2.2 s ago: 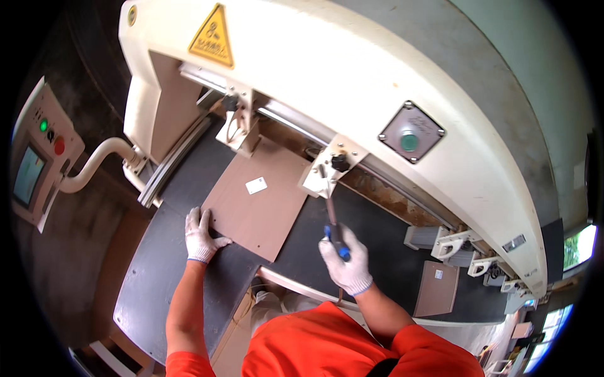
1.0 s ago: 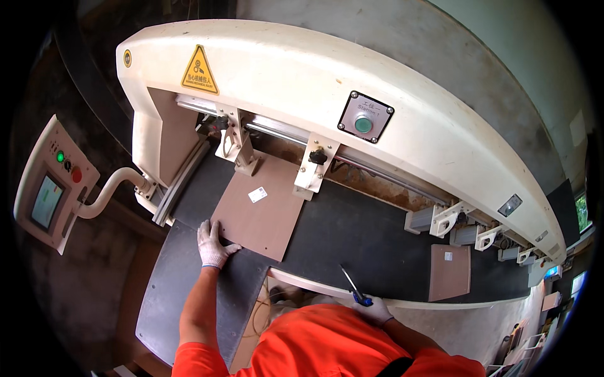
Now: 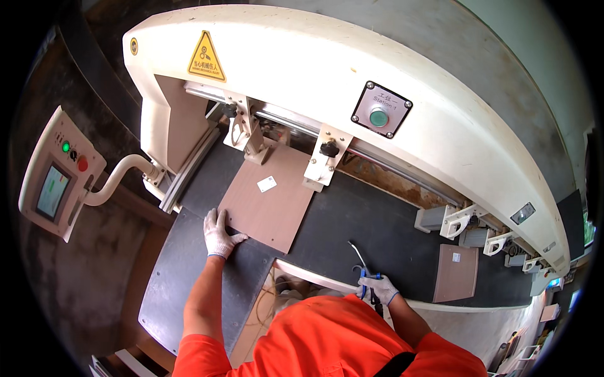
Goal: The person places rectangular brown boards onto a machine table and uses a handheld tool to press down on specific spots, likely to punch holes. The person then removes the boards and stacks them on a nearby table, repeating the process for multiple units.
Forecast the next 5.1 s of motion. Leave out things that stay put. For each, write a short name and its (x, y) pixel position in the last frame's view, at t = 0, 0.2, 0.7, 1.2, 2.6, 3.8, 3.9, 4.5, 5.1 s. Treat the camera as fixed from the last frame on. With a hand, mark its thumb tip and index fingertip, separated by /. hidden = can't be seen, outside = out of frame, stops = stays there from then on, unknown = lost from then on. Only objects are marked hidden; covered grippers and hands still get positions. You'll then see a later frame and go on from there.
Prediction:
blue and black air blow gun: (367, 276) (367, 276) (367, 275) (367, 275) (343, 279) (354, 280) (354, 280) (365, 287) (367, 286)
brown board with white label: (268, 194) (268, 195) (269, 194) (268, 194) (268, 194) (269, 194) (269, 194) (275, 194) (329, 261)
left hand: (248, 236)/(224, 211) (248, 236)/(223, 211) (249, 236)/(224, 210) (248, 236)/(223, 211) (247, 237)/(224, 211) (242, 228)/(224, 212) (242, 228)/(224, 212) (252, 212)/(231, 199) (311, 285)/(309, 277)
right hand: (362, 280)/(360, 283) (362, 279)/(361, 283) (363, 279)/(361, 283) (362, 279)/(361, 283) (339, 287)/(345, 288) (349, 288)/(356, 292) (349, 288)/(356, 291) (355, 294)/(359, 298) (367, 289)/(362, 294)

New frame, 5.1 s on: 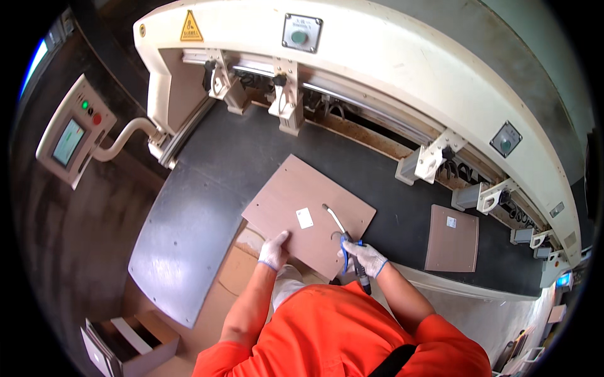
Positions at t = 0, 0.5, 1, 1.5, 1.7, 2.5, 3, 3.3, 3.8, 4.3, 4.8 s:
blue and black air blow gun: (347, 241) (392, 275) (433, 302) (469, 260) (467, 250) (476, 242) outside (243, 367) (187, 344) (179, 354) (166, 358)
brown board with white label: (309, 213) (357, 262) (398, 281) (449, 251) (449, 239) (457, 254) stops
left hand: (288, 235)/(289, 230) (357, 313)/(349, 298) (378, 321)/(376, 306) (432, 281)/(430, 277) (423, 273)/(415, 269) (362, 324)/(350, 320) outside outside (141, 365)/(145, 367) (111, 353)/(109, 353) (109, 348)/(104, 349)
right hand: (346, 243)/(342, 252) (394, 278)/(389, 273) (431, 308)/(427, 306) (463, 274)/(464, 268) (462, 266)/(469, 250) (465, 256)/(464, 251) outside/(330, 373) (253, 374)/(259, 369) (194, 353)/(197, 351) (185, 364)/(188, 361) (168, 367)/(174, 362)

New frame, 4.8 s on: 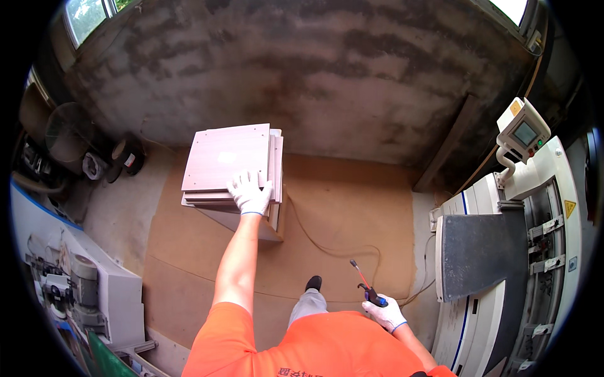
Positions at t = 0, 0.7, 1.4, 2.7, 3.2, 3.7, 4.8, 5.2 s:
blue and black air blow gun: (372, 295) (394, 313) (445, 364) (455, 357) (440, 368) outside hidden hidden
brown board with white label: (228, 158) (249, 198) (470, 267) (517, 257) (523, 263) stops
left hand: (267, 185)/(252, 172) (257, 233)/(261, 230) (454, 279)/(455, 277) (506, 261)/(508, 251) (563, 253)/(563, 249) (469, 369)/(466, 369) outside outside
right hand: (365, 304)/(367, 303) (386, 322)/(389, 319) (440, 364)/(436, 365) (456, 353)/(449, 356) (442, 363)/(433, 365) outside outside outside

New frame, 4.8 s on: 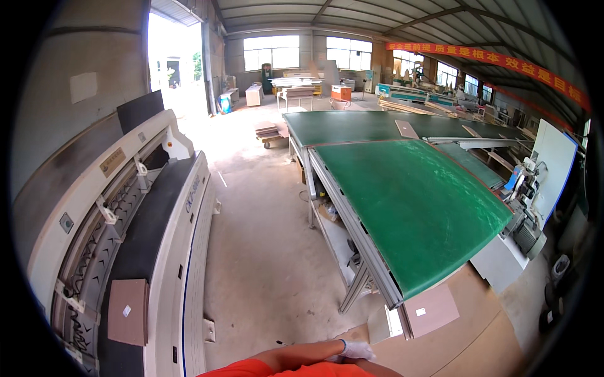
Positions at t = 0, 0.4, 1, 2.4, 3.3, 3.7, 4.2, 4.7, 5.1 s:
left hand: (374, 357)/(368, 358) (363, 341)/(361, 342) (300, 341)/(301, 348) (307, 343)/(305, 350) (259, 373)/(261, 376) outside unknown
right hand: (320, 337)/(325, 337) (315, 324)/(320, 324) (241, 345)/(250, 343) (292, 363)/(300, 362) outside outside outside outside outside

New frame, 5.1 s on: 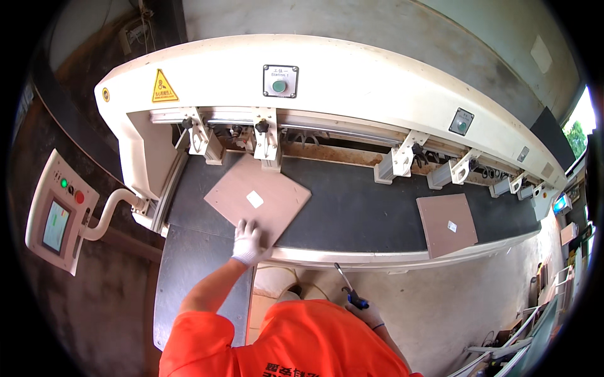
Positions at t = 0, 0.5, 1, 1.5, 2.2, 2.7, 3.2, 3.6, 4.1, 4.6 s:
blue and black air blow gun: (354, 298) (338, 274) (315, 177) (298, 236) (318, 316) (315, 327) (315, 323) (303, 312) (299, 290) (311, 297)
brown board with white label: (257, 200) (248, 194) (239, 184) (240, 185) (245, 188) (245, 186) (250, 185) (254, 184) (260, 183) (248, 186)
left hand: (269, 249)/(259, 232) (270, 246)/(263, 218) (264, 232)/(257, 205) (265, 233)/(259, 206) (270, 217)/(256, 200) (266, 206)/(255, 193) (283, 217)/(281, 199) (282, 215)/(279, 197) (275, 227)/(270, 207) (273, 219)/(267, 203)
right hand: (346, 305)/(350, 304) (333, 281)/(334, 279) (305, 187)/(317, 174) (295, 248)/(308, 244) (309, 325)/(315, 323) (305, 336)/(312, 334) (307, 334)/(312, 330) (297, 323)/(302, 318) (296, 302)/(300, 300) (304, 310)/(309, 310)

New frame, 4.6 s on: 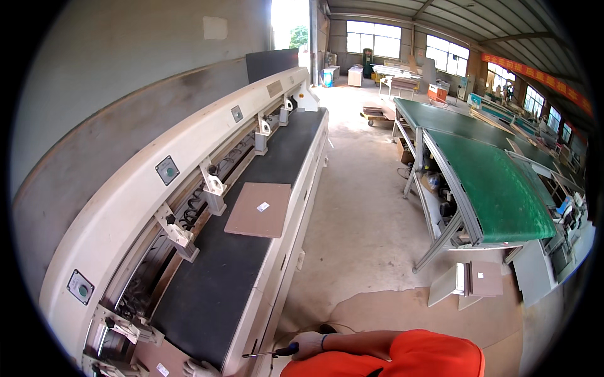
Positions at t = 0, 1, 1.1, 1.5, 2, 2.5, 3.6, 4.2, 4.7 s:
blue and black air blow gun: (284, 351) (291, 350) (290, 352) (273, 344) (164, 321) (147, 316) (284, 356) stops
left hand: (203, 359)/(187, 358) (213, 366)/(185, 368) (211, 376)/(177, 374) outside outside outside (213, 361)/(186, 361) stops
right hand: (295, 359)/(299, 354) (295, 358)/(301, 352) (295, 359)/(300, 352) (276, 352)/(280, 345) (166, 332)/(170, 321) (152, 330)/(163, 321) (290, 362)/(298, 356) stops

